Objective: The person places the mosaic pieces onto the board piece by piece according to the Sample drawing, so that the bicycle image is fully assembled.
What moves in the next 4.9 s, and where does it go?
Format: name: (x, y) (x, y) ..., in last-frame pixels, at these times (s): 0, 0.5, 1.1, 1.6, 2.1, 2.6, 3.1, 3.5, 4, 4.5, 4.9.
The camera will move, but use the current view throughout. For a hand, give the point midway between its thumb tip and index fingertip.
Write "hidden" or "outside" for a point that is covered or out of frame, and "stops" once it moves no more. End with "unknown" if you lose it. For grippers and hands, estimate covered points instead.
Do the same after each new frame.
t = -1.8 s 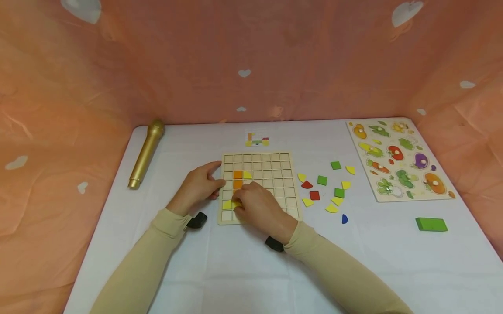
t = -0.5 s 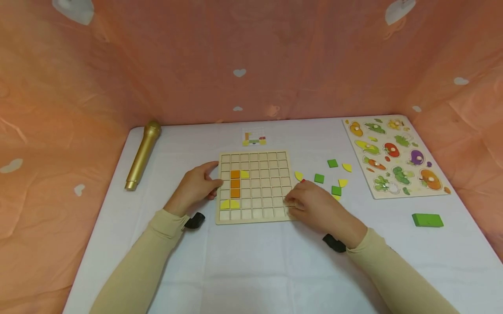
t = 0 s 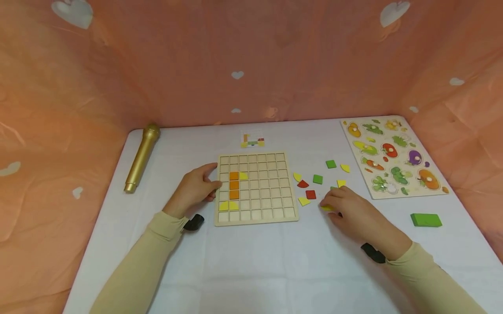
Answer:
yellow quarter-circle mosaic piece: (327, 208) (328, 209) (279, 209) (226, 214) stops
right hand: (322, 212) (325, 211) (277, 211) (224, 217) (223, 217) (222, 218) (223, 217) (222, 217) (256, 202) (331, 184) (337, 185)

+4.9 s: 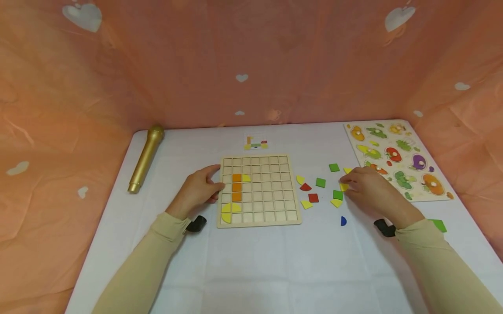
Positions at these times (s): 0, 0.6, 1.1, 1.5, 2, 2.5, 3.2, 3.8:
yellow quarter-circle mosaic piece: (344, 187) (345, 187) (334, 183) (279, 191) (236, 217) stops
right hand: (340, 189) (339, 190) (328, 187) (277, 194) (235, 219) (234, 219) (234, 218) (264, 208)

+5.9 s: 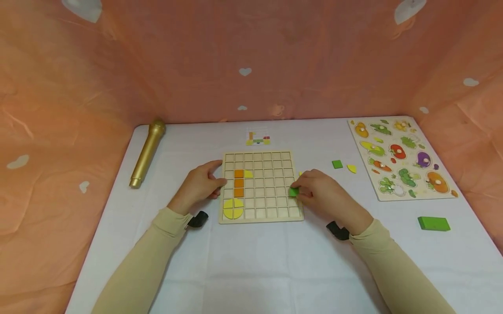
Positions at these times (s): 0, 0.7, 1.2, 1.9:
green square mosaic piece: (293, 192) (251, 201) stops
right hand: (292, 193) (248, 203) stops

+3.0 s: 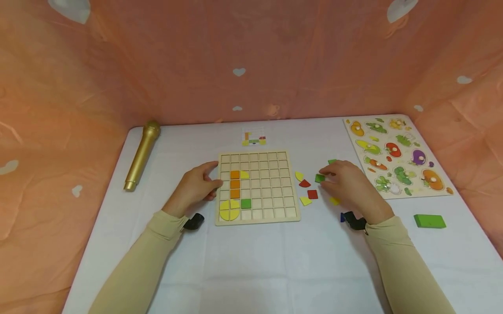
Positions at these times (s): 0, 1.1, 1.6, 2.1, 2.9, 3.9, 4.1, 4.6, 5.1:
green square mosaic piece: (320, 178) (319, 179) (319, 179) (316, 179) (267, 194) (256, 203) stops
right hand: (318, 180) (317, 181) (317, 180) (314, 181) (265, 195) (254, 204) (254, 204) (254, 204) (258, 200)

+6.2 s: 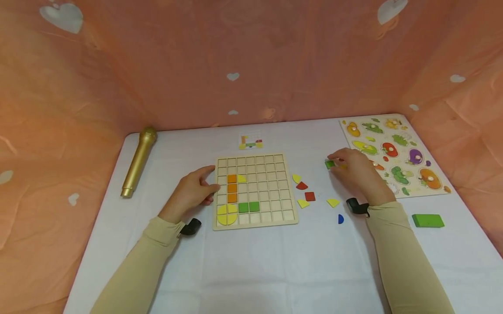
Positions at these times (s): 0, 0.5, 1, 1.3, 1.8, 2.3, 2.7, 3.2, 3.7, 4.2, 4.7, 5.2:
green square mosaic piece: (330, 164) (330, 167) (324, 169) (308, 173) (277, 193) (266, 204) stops
right hand: (326, 164) (327, 167) (321, 169) (306, 173) (275, 193) (263, 206) (263, 207) (262, 208) (262, 208) (282, 194) (299, 189) (297, 189)

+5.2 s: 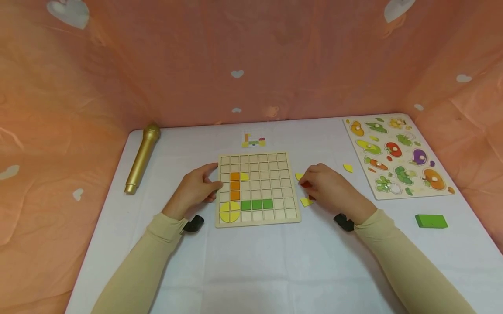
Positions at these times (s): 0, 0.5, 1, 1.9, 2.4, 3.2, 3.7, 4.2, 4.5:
red quarter-circle mosaic piece: (305, 184) (325, 181) (333, 182) (331, 182) (328, 186) (322, 183) (289, 186) (278, 192) (277, 193)
right hand: (300, 187) (320, 184) (331, 183) (325, 184) (323, 187) (320, 185) (287, 189) (274, 195) (273, 196)

